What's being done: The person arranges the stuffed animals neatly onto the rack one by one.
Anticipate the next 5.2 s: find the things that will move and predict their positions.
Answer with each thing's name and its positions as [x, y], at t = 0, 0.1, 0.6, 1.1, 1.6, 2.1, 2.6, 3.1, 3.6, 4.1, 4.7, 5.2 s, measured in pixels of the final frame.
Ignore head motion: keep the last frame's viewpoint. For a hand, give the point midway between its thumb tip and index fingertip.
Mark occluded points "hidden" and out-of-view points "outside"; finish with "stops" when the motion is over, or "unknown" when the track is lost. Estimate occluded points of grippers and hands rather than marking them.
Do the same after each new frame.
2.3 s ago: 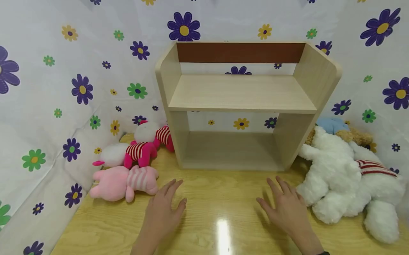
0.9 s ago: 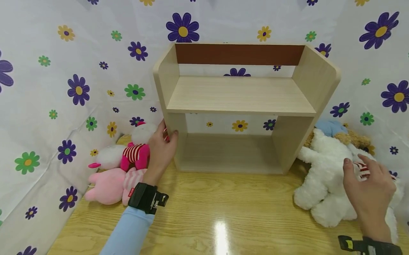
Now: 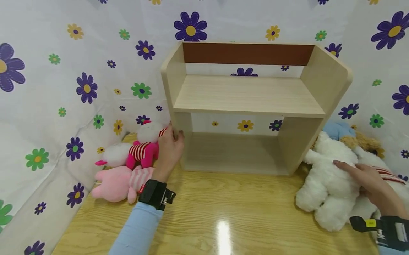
plain white teddy bear: [332, 177] [332, 177] [336, 173] [355, 157] [344, 161] [331, 174] [308, 181] [284, 192] [279, 198] [279, 212] [278, 220] [280, 217]
right hand: [333, 159] [332, 160] [344, 162] [363, 159] [334, 166] [337, 177] [303, 180] [266, 199] [268, 192] [266, 205] [271, 216] [271, 207]

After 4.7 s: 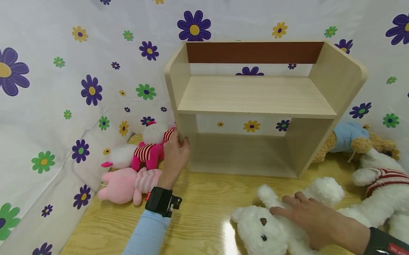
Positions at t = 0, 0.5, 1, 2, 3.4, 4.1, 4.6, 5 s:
plain white teddy bear: [286, 227] [290, 224] [281, 204] [263, 153] [242, 139] [242, 140] [233, 141] [222, 141]
right hand: [278, 220] [278, 210] [273, 200] [250, 156] [236, 131] [245, 140] [234, 141] [224, 141]

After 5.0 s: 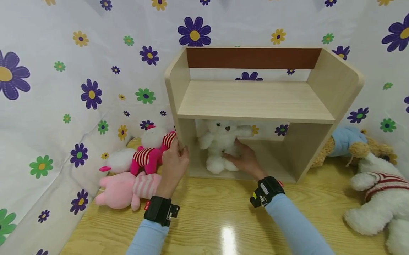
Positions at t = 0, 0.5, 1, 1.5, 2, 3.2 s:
plain white teddy bear: [221, 145] [214, 144] stops
right hand: [223, 144] [215, 145] [215, 144] [217, 151] [232, 169] [290, 172]

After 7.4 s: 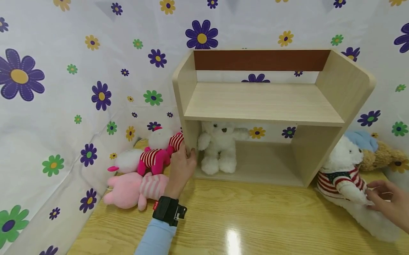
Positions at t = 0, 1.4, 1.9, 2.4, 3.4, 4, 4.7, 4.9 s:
white teddy bear in striped sweater: [344, 184] [342, 184] [342, 184] [328, 181] [296, 173] [278, 155] [270, 144] [267, 144]
right hand: [351, 183] [330, 174] [330, 177] unknown

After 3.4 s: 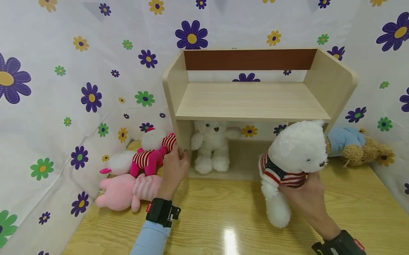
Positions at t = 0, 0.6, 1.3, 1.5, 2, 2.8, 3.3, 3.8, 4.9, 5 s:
white teddy bear in striped sweater: [286, 170] [269, 152] [261, 143] [259, 142] [257, 142] [249, 144] stops
right hand: [279, 167] [255, 148] [254, 136] [251, 135] [249, 136] [241, 140] [241, 152] [234, 156] [249, 160] [256, 161]

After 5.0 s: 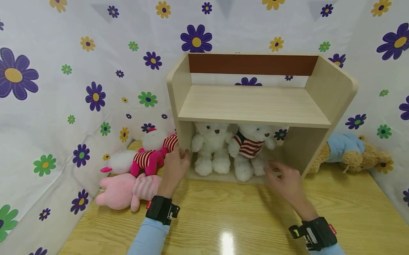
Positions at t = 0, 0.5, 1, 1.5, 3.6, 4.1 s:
right hand: [256, 164] [283, 167] [306, 165] [338, 157] unknown

